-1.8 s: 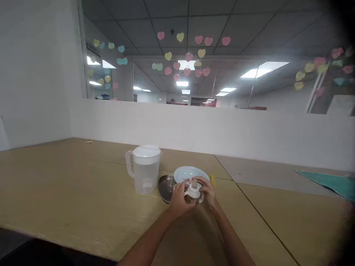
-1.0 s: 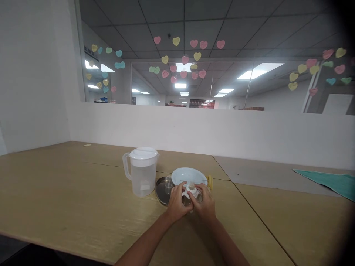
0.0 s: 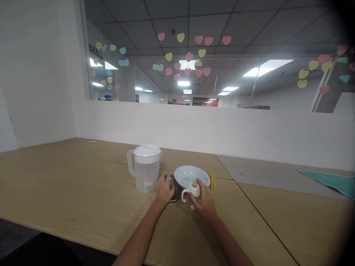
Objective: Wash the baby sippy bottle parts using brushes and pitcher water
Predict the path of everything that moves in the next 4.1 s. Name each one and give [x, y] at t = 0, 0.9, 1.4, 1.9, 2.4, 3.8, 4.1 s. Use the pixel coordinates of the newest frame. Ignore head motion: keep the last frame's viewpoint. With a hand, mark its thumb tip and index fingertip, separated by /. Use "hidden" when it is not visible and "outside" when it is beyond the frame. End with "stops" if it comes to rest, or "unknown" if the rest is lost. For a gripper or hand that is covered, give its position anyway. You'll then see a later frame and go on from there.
clear dome bottle cap: [171, 183] [194, 183] [196, 184] [196, 185] [196, 185] [198, 185] [193, 184]
left hand: [172, 185]/[172, 175] [192, 190]/[193, 179] [194, 193]/[194, 180] [194, 192]/[196, 180] [195, 193]/[195, 179] [197, 196]/[198, 184] [193, 191]/[192, 179]

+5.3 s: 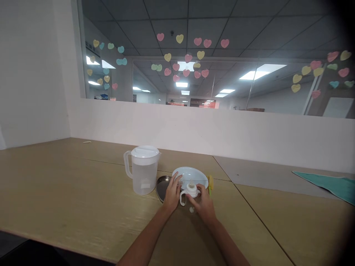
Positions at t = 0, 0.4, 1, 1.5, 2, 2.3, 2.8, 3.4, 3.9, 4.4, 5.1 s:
white screw collar ring: [191, 189] [191, 189] [191, 188] [192, 188] [193, 189] [194, 190] [196, 190] [195, 190] [193, 187] [189, 184] [179, 174]
clear silicone nipple: [191, 185] [192, 185] [191, 184] [192, 185] [193, 185] [194, 186] [196, 185] [195, 185] [193, 182] [188, 179] [176, 173]
left hand: [180, 184]/[183, 176] [178, 186]/[180, 175] [180, 185]/[179, 172] [182, 185]/[187, 181] [193, 194]/[192, 183] [197, 196]/[191, 186] [205, 207]/[196, 185] [196, 201]/[191, 186] [195, 195]/[185, 179] [190, 187]/[187, 178] [182, 179]/[176, 170]

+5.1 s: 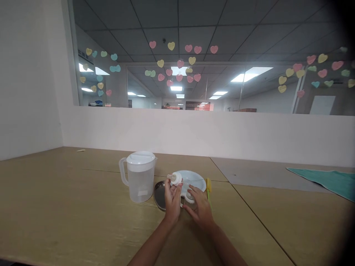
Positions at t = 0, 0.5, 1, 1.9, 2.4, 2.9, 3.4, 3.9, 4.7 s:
white screw collar ring: [176, 179] [170, 169] [175, 182] [175, 185] [176, 186] [178, 188] [192, 197] [190, 199] [179, 185]
clear silicone nipple: [174, 177] [164, 166] [172, 177] [173, 179] [175, 181] [179, 183] [197, 198] [194, 199] [207, 185]
clear straw with white weighted ball: hidden hidden [193, 173] hidden hidden [192, 180] hidden hidden hidden
left hand: [180, 184]/[173, 174] [171, 173]/[170, 167] [177, 184]/[173, 178] [178, 188]/[174, 180] [179, 189]/[174, 180] [181, 192]/[178, 180] [192, 205]/[193, 189] [194, 203]/[193, 191] [182, 190]/[175, 181]
right hand: [185, 204]/[187, 191] [193, 197]/[195, 183] [200, 187]/[199, 183] unknown

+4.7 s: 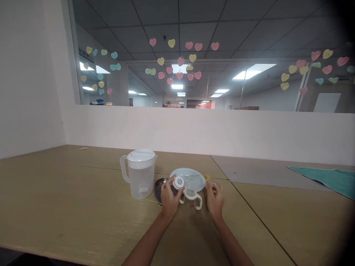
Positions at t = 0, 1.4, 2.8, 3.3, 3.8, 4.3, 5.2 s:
clear plastic pitcher with white lid: [141, 174] [142, 172] [157, 170] [157, 165] [165, 171] [165, 171] [141, 171]
left hand: [182, 187]/[175, 179] [152, 176]/[132, 174] [159, 180]/[156, 168] [163, 178]/[141, 168] [163, 183]/[154, 171] [163, 182]/[154, 171] [151, 176]/[129, 175]
right hand: [209, 183]/[208, 182] [195, 191]/[197, 201] stops

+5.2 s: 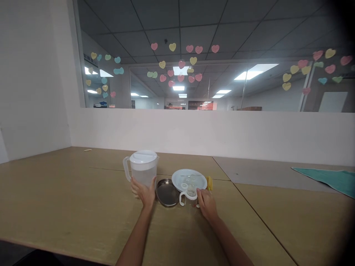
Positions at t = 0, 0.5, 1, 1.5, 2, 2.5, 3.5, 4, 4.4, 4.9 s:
clear straw with white weighted ball: hidden hidden [193, 175] [190, 169] [187, 163] [185, 149] [178, 152] [173, 163] [169, 170] [165, 177]
yellow sponge brush with green handle: [210, 184] [210, 184] [209, 185] [212, 185] [212, 173] [198, 164] [201, 169] [200, 170] stops
left hand: [154, 176]/[132, 176] [174, 178]/[176, 174] [189, 182]/[191, 183] [185, 172]/[189, 169] [184, 170]/[186, 166] [190, 162]/[191, 163] [188, 161]/[187, 162] unknown
right hand: [198, 190]/[197, 199] [211, 187]/[209, 193] [208, 194]/[206, 195] [215, 193]/[214, 190] [216, 188]/[215, 182] [205, 177]/[203, 172] [211, 182]/[209, 177] [210, 184]/[208, 178] [209, 185]/[206, 179] [212, 186]/[206, 180]

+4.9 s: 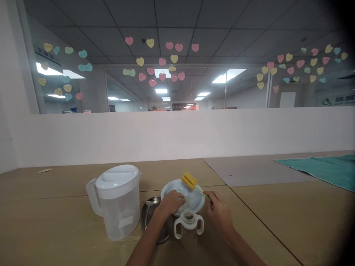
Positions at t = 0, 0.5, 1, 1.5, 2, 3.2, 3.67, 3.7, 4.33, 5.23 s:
clear dome bottle cap: [182, 199] [181, 195] [173, 181] [178, 180] [157, 192] [153, 208] hidden hidden hidden hidden
clear silicone nipple: hidden hidden hidden hidden hidden [183, 200] [180, 179] [180, 179] [180, 173] [157, 218]
yellow sponge brush with green handle: [195, 185] [195, 186] [194, 189] [191, 192] [195, 188] [194, 188] [197, 184] stops
left hand: [184, 201]/[185, 199] [182, 200]/[181, 194] [174, 185]/[178, 178] [185, 180]/[184, 172] [154, 192]/[160, 185] [182, 202]/[184, 200] [177, 179]/[177, 180] [177, 178]/[177, 179] [177, 173]/[176, 173] [158, 224]/[163, 210]
right hand: [212, 202]/[204, 194] [213, 202]/[204, 195] [214, 204]/[207, 200] [211, 207]/[203, 201] [212, 203]/[205, 198] [211, 203]/[205, 198] [212, 203]/[207, 195] stops

